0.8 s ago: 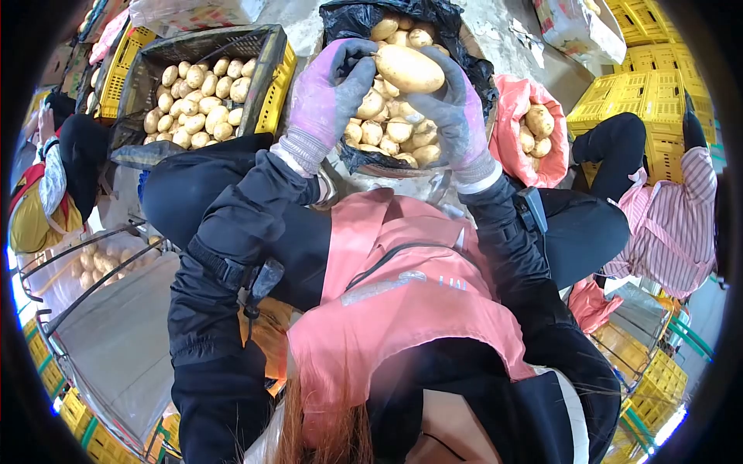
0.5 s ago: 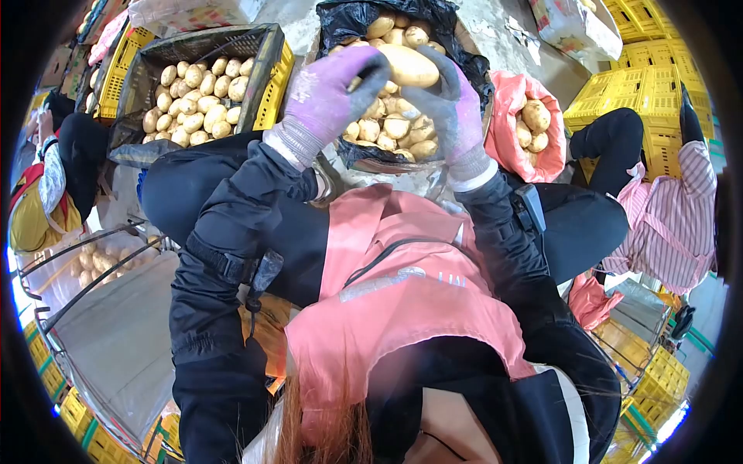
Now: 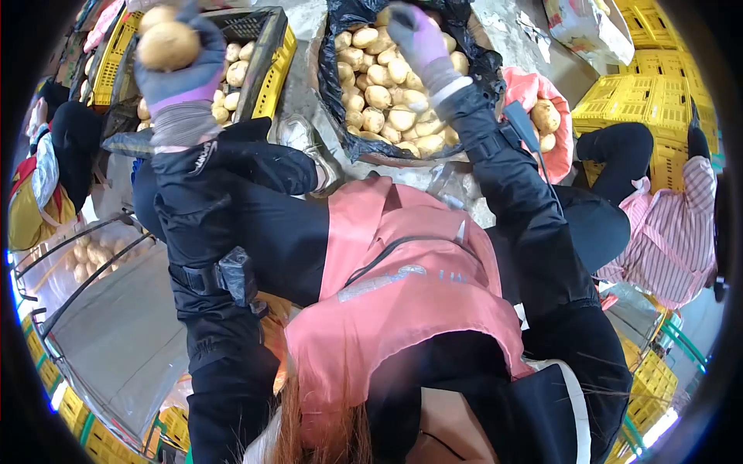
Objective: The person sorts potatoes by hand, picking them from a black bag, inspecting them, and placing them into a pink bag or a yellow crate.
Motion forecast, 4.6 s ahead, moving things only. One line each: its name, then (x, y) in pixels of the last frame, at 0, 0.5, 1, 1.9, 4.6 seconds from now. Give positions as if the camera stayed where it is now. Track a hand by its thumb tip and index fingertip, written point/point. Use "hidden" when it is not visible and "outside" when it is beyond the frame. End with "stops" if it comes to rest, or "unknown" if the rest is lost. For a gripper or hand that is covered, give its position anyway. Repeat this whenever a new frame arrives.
long pale potato: (158, 20) (260, 9) (391, 35) outside hidden
large tan potato: (168, 46) (277, 11) (363, 75) (318, 15) hidden
left hand: (143, 40)/(174, 6) outside (369, 25)/(385, 29) outside outside
right hand: (389, 23)/(391, 6) (342, 90)/(353, 68) (440, 19)/(420, 19) (347, 7)/outside (417, 77)/(418, 71)

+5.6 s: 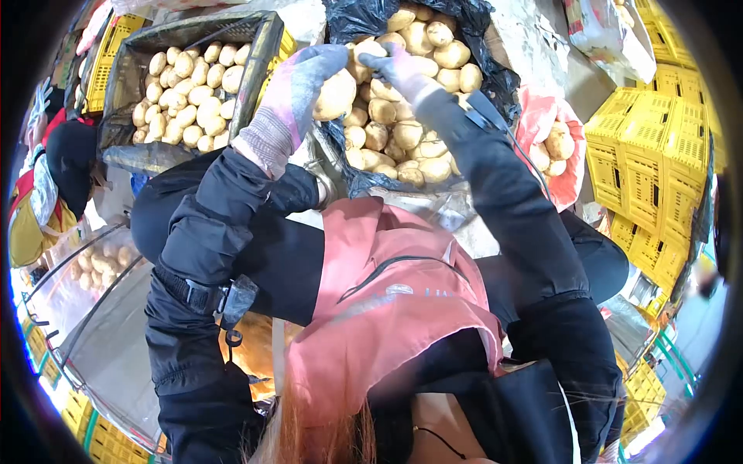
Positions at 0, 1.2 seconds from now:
oval yellow potato: (366, 58) (344, 38)
left hand: (334, 80)/(352, 59) (302, 37)/(343, 37)
right hand: (357, 57)/(375, 50) (373, 64)/(367, 35)

